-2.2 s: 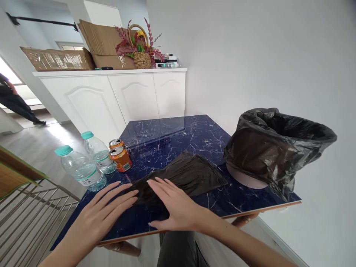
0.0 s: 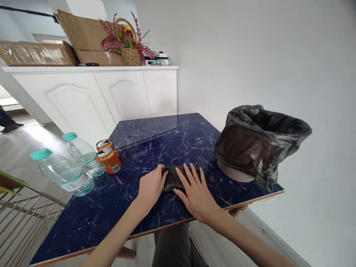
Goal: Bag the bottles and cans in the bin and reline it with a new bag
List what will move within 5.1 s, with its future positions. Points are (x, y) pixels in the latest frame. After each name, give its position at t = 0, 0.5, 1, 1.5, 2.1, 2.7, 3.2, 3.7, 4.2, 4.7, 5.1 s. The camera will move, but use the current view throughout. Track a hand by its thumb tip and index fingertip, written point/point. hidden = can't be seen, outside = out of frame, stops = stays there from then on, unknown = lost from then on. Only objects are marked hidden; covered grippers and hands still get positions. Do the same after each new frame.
folded black trash bag: (178, 179) (178, 177) (178, 180) (185, 152) (201, 143) (208, 141) (203, 141) stops
left hand: (165, 171)/(165, 170) (176, 191)/(180, 172) (154, 178)/(158, 172) (152, 178)/(154, 174) (154, 178)/(155, 174) stops
right hand: (176, 191)/(176, 171) (180, 188)/(178, 172) (168, 221)/(170, 197) (183, 159)/(185, 153) (187, 146)/(192, 139) (193, 145)/(201, 141) (203, 169)/(195, 153) (222, 182)/(213, 184) (198, 182)/(195, 184) stops

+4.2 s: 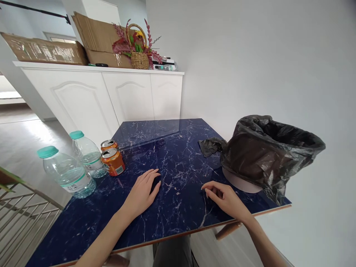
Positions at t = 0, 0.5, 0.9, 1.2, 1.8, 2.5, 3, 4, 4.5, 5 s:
pink waste bin: (256, 163) (256, 163) (256, 163) (256, 163) (256, 163) (256, 163) (256, 163) (250, 163) (202, 160) (176, 160)
black bin liner bag: (269, 153) (269, 153) (269, 153) (269, 153) (269, 153) (269, 153) (269, 153) (259, 154) (208, 150) (178, 153)
left hand: (161, 184)/(162, 176) (161, 184)/(162, 176) (161, 184)/(162, 176) (161, 184)/(162, 176) (160, 184)/(162, 176) (160, 184)/(162, 177) (160, 185)/(162, 177) (159, 185)/(161, 178) (159, 185)/(161, 178) (153, 182)/(153, 172)
right hand: (205, 190)/(202, 191) (205, 189)/(203, 190) (205, 188)/(203, 190) (205, 188)/(203, 190) (206, 188)/(203, 189) (207, 188)/(203, 189) (239, 187)/(234, 177) (277, 153)/(287, 158) (220, 150)/(227, 155) (183, 151)/(194, 154)

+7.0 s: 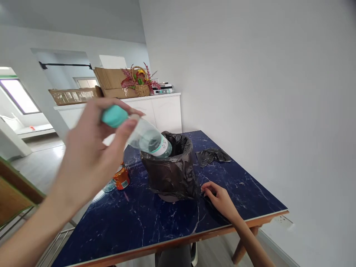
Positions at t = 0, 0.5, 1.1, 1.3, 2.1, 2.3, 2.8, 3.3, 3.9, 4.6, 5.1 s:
clear bottle with teal cap: (144, 137) (158, 149) (157, 158) (157, 158) (157, 158) (157, 158) hidden hidden hidden hidden hidden
clear bottle with teal cap: (108, 184) (108, 184) (108, 184) (108, 184) (83, 163) (90, 126) (166, 151) hidden hidden hidden hidden
orange soda can: (121, 178) (121, 178) (121, 178) (121, 178) (121, 178) (121, 178) (121, 178) (121, 178) (121, 179) (128, 139) (168, 156)
left hand: (130, 123)/(124, 112) (163, 142)/(162, 140) (161, 137)/(161, 141) (132, 131)/(134, 130) (80, 154)/(69, 147) (61, 122)/(41, 101) (170, 150)/(174, 149) (129, 145)/(133, 141) (123, 177)/(121, 165) (120, 139)/(107, 122) (129, 144)/(126, 137)

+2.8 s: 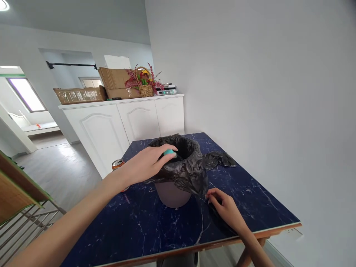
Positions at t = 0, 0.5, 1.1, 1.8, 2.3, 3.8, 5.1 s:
orange soda can: (123, 187) (123, 187) (123, 181) (131, 140) (171, 159) (171, 159) hidden
orange soda can: (118, 165) (118, 165) (118, 165) (118, 165) (118, 165) (127, 177) (173, 157)
left hand: (175, 155)/(179, 153) (132, 147)/(136, 143) (125, 179)/(123, 166) (122, 142)/(110, 123) (132, 145)/(128, 138) (133, 171)/(130, 170) (149, 130)/(150, 133)

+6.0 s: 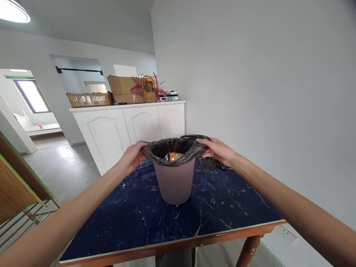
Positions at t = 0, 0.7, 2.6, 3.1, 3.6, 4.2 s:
black bin liner bag: (175, 151) (173, 139) (136, 220) (140, 232) (140, 232) (153, 238)
left hand: (149, 145)/(148, 146) (151, 117)/(143, 119) unknown
right hand: (196, 140)/(195, 144) (203, 111)/(202, 115) (201, 184)/(195, 198) (214, 195)/(207, 196) (220, 187)/(217, 195) (174, 210)/(175, 220)

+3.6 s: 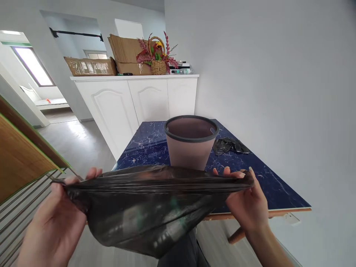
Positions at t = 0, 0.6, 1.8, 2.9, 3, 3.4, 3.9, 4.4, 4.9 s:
black bin liner bag: (156, 208) (166, 212) (168, 211) (172, 237) (174, 219) (168, 224) (163, 221) (164, 221) (163, 218)
left hand: (65, 175)/(75, 190) (157, 187)/(159, 188) (153, 176)/(152, 183) (189, 193)/(199, 186) (184, 199)/(179, 162) (173, 197)/(168, 170) (162, 186)/(161, 195) (167, 198)/(172, 207) (183, 171)/(184, 174)
right hand: (249, 168)/(244, 175) (191, 187)/(190, 196) (200, 182)/(195, 179) unknown

